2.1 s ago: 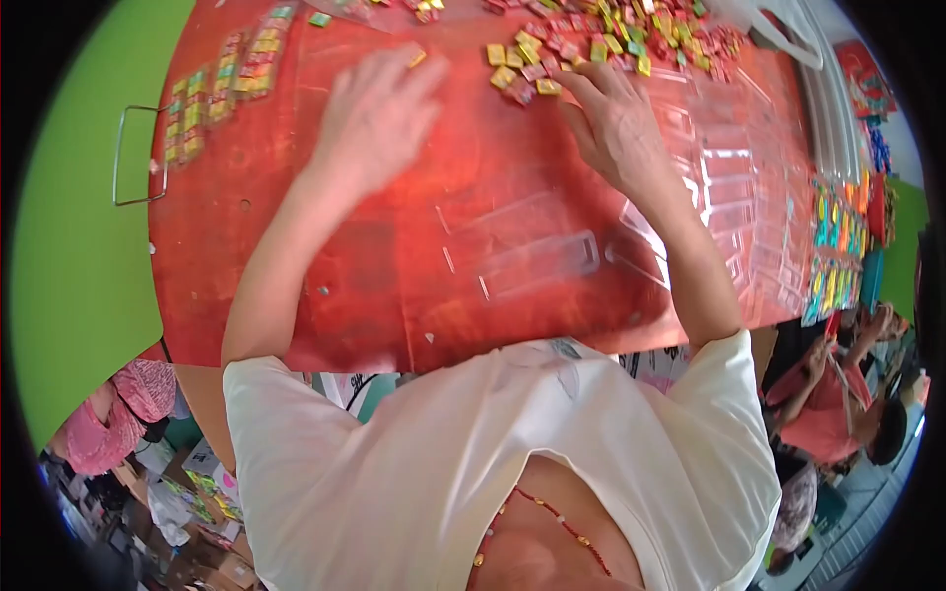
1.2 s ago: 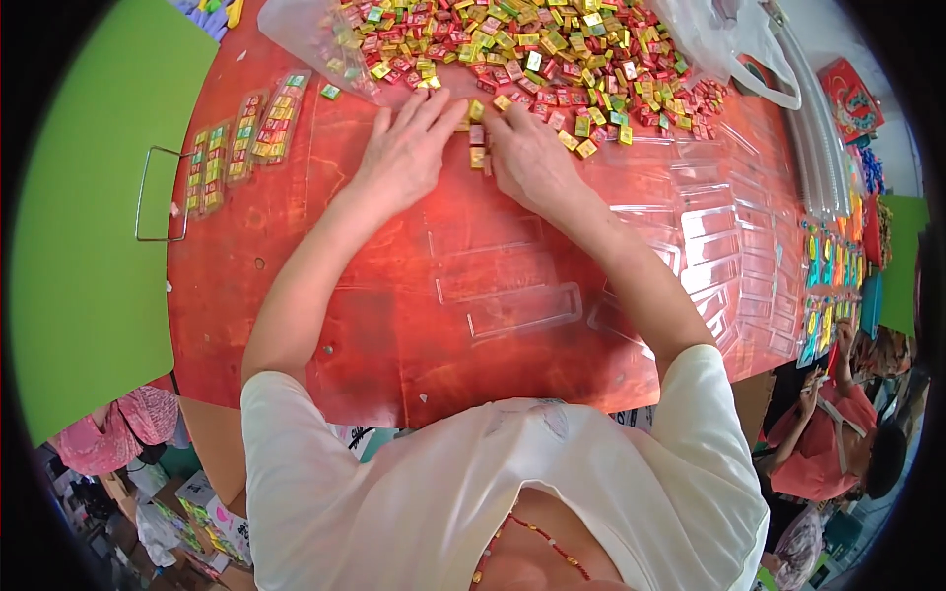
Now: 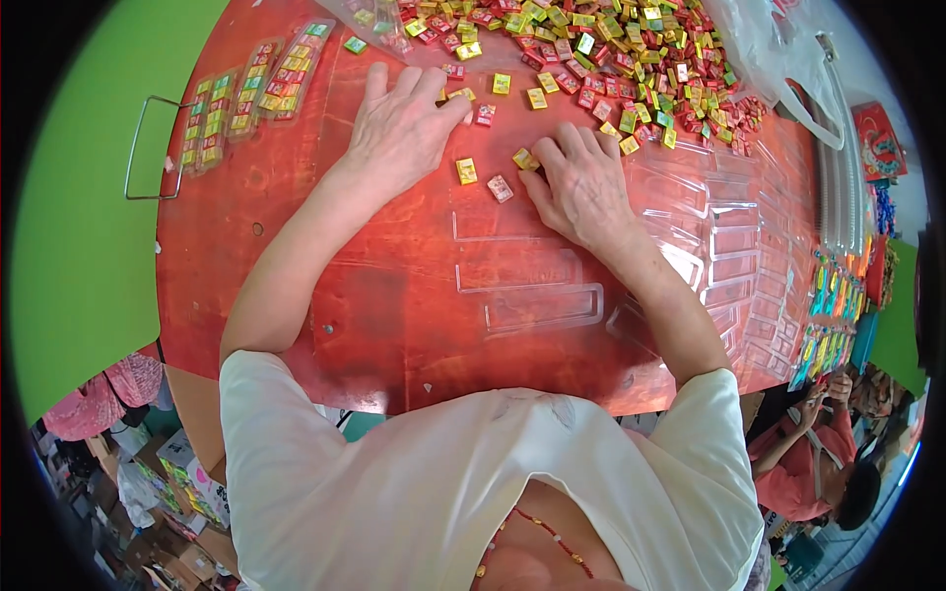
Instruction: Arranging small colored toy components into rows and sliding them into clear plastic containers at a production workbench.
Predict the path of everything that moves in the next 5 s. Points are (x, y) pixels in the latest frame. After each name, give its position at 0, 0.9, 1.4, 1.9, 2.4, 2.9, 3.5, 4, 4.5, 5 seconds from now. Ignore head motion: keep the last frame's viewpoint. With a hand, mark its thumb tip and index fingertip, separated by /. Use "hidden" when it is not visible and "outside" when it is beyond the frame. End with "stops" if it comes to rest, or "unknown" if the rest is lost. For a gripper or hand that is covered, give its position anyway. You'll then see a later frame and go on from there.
clear plastic tray: (506, 223) (506, 223) (506, 223) (506, 223) (506, 223) (506, 223) (506, 223) (506, 223) (506, 223) (481, 234)
row of red and yellow toy blocks: (480, 177) (470, 172) (523, 177) (493, 167) (465, 169) (429, 177) (474, 173) (477, 176) (486, 168) (480, 218)
left hand: (442, 120)/(457, 100) (440, 185)/(428, 170) (496, 197)/(503, 147) (477, 180)/(488, 150) (425, 185)/(425, 127) (383, 207)/(377, 153) (451, 200)/(459, 156) (456, 200)/(458, 158) (457, 185)/(462, 161) (446, 240)/(459, 202)
right hand: (528, 173)/(542, 161) (509, 166)/(518, 141) (544, 138)/(547, 118) (528, 173)/(527, 149) (578, 176)/(579, 149) (438, 193)/(426, 162) (498, 188)/(485, 154) (546, 124)/(543, 106) (512, 181)/(518, 160) (508, 234)/(505, 206)

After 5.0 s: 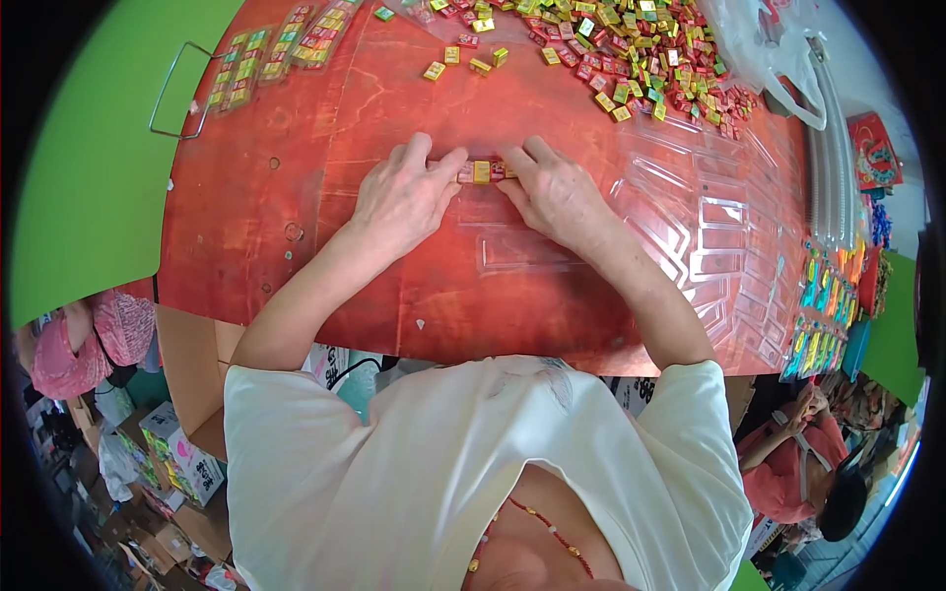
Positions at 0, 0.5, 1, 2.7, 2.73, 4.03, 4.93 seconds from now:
clear plastic tray: (482, 173) (474, 162) (460, 158) (452, 152) (453, 151) (245, 63) (245, 66)
row of red and yellow toy blocks: (480, 171) (481, 160) (465, 153) (450, 149) (451, 148) (247, 58) (245, 66)
left hand: (448, 186)/(463, 151) (470, 175)/(474, 125) (457, 125)/(449, 85) (427, 156)/(423, 127) (428, 158)/(425, 126) (277, 56)/(266, 44) (500, 58)/(510, 21)
right hand: (506, 183)/(504, 157) (497, 171)/(500, 156) (504, 166)/(508, 164) (475, 170)/(457, 149) (477, 169)/(459, 148) (554, 171)/(546, 155) (576, 50)/(604, 33)

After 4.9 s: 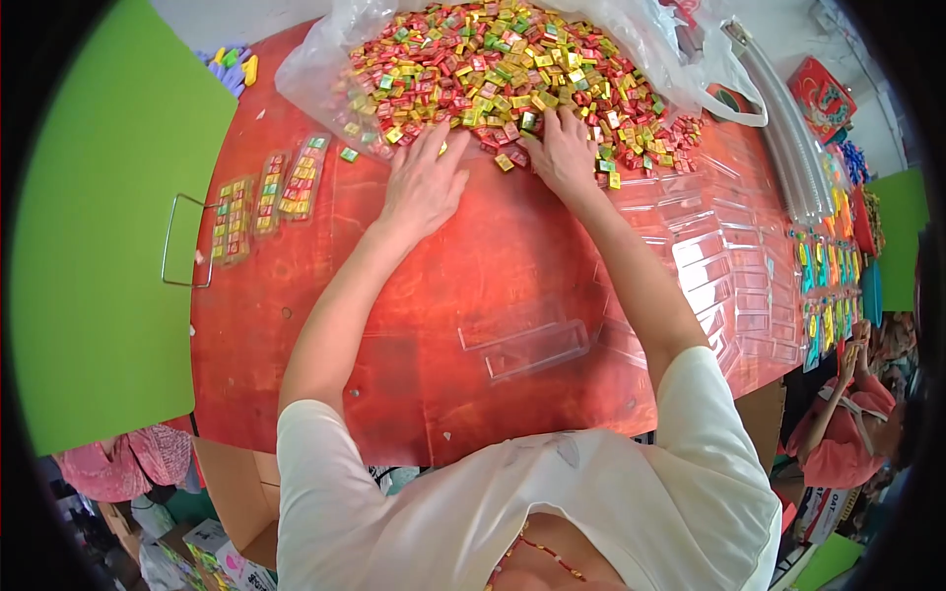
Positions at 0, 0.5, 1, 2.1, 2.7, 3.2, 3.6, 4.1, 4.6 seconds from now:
clear plastic tray: (510, 324) (510, 324) (510, 324) (527, 313) stops
row of mostly yellow toy blocks: hidden hidden (443, 284) (409, 297) (411, 298) (430, 291) (417, 288) (433, 285) (422, 283)
green toy block: hidden hidden (484, 248) (522, 262) stops
left hand: (460, 173)/(459, 133) (446, 200)/(461, 163) (413, 282)/(423, 247) (395, 310)/(381, 288) (396, 317)/(384, 301) (424, 309)/(412, 273) (412, 303)/(404, 278) (433, 297)/(421, 272) (425, 294)/(411, 267)
right hand: (525, 140)/(546, 113) (492, 220)/(481, 178) (493, 306)/(483, 268) (449, 312)/(452, 300) (441, 308)/(446, 297) (450, 275)/(446, 258) (459, 285)/(448, 270) (464, 274)/(456, 255) (449, 289)/(457, 271)

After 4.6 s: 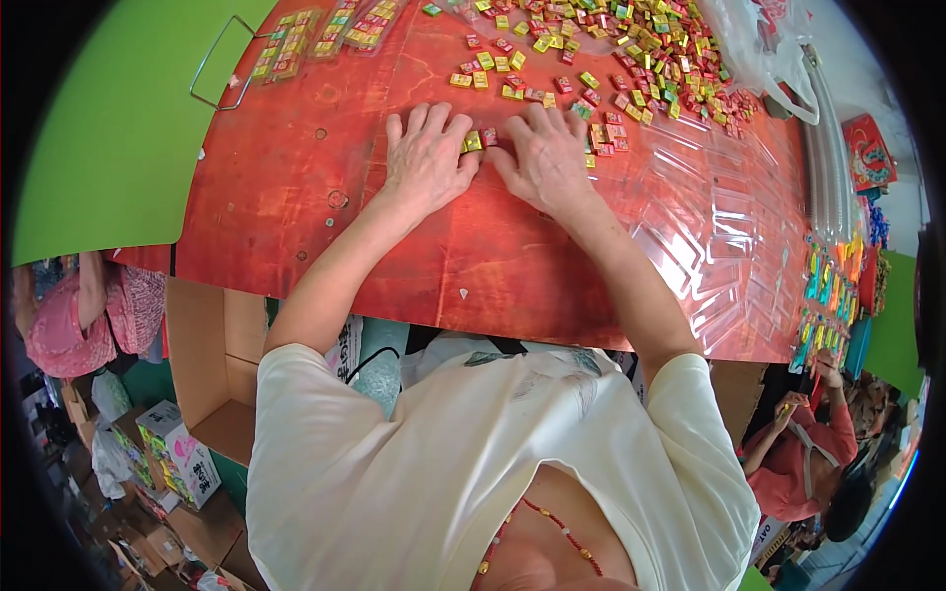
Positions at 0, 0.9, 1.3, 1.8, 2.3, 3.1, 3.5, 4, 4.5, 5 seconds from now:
clear plastic tray: (541, 239) (541, 239) (541, 239) (536, 245) (532, 239) (537, 240) (533, 238) (531, 241) (509, 247) (497, 237)
row of mostly yellow toy blocks: (473, 140) (475, 140) (472, 140) (468, 139) (467, 142) (543, 244) (540, 241) (538, 244) (514, 249) (499, 239)
left hand: (471, 154)/(466, 124) (476, 155)/(475, 117) (435, 166)/(435, 111) (438, 171)/(437, 128) (451, 158)/(451, 127) (515, 252)/(533, 210) (515, 267)/(531, 202) (501, 268)/(521, 209) (472, 273)/(485, 214) (491, 271)/(509, 223)
right hand: (500, 151)/(514, 136) (531, 152)/(535, 136) (539, 159)/(541, 138) (508, 261)/(498, 237) (493, 156)/(479, 124) (566, 262)/(568, 225) (575, 257)/(581, 239) (583, 261)/(592, 242) (569, 260)/(574, 238) (584, 138)/(586, 119)

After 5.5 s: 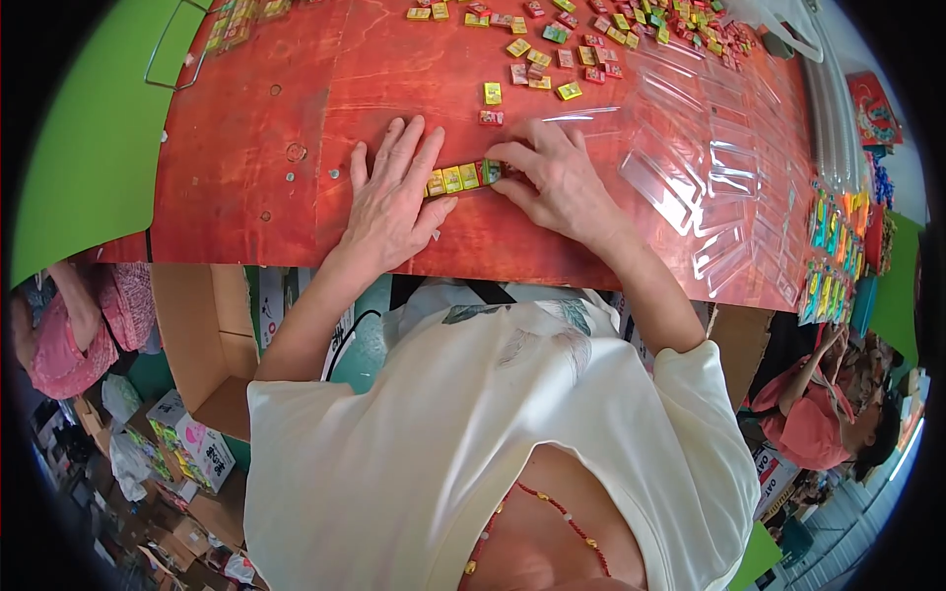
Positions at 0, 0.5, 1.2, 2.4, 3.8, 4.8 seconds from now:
clear plastic tray: (569, 126) (569, 126) (569, 126) (554, 129) (556, 140) (556, 140)
clear plastic tray: (460, 179) (470, 170) (467, 164) (303, 103) stops
row of mostly yellow toy blocks: (460, 179) (470, 171) (467, 164) (303, 103) stops
row of red and yellow toy blocks: hidden hidden hidden (484, 76) (509, 80) (527, 79)
green toy block: (491, 171) (510, 163) (509, 150) (319, 71) stops
left hand: (448, 197)/(438, 132) (447, 198)/(437, 136) (448, 193)/(434, 132) (431, 108)/(428, 66) (504, 100)/(503, 58) (518, 85)/(513, 54)
right hand: (504, 184)/(497, 157) (508, 180)/(508, 150) (515, 162)/(518, 157) (553, 120)/(551, 95) (543, 93)/(548, 72) (551, 99)/(569, 79)

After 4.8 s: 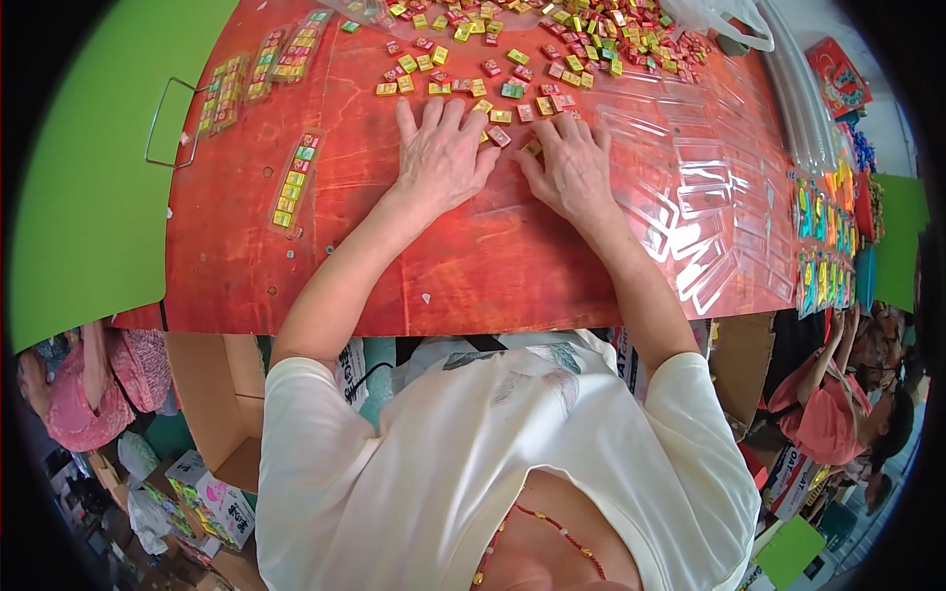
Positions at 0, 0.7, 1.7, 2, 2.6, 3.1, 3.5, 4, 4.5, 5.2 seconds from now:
clear plastic tray: (522, 199) (522, 199) (522, 199) (522, 199) (534, 197) (515, 196) (506, 196) (500, 198) (502, 194) (503, 179)
row of red and yellow toy blocks: (494, 137) (461, 144) (459, 141) (477, 151) (526, 188) (511, 188) (499, 188) (495, 193) (498, 187) (502, 175)
left hand: (487, 144)/(478, 115) (433, 170)/(422, 115) (443, 153)/(441, 134) (463, 163)/(460, 142) (499, 198)/(497, 149) (509, 218)/(500, 158) (495, 208)/(481, 140) (486, 210)/(485, 154) (487, 208)/(489, 150) (493, 214)/(503, 161)
right hand: (519, 153)/(533, 131) (504, 148)/(499, 118) (475, 155)/(465, 127) (491, 160)/(492, 139) (554, 195)/(556, 169) (521, 185)/(526, 164) (510, 197)/(510, 172) (531, 198)/(531, 186) (513, 196)/(527, 186) (550, 131)/(561, 120)

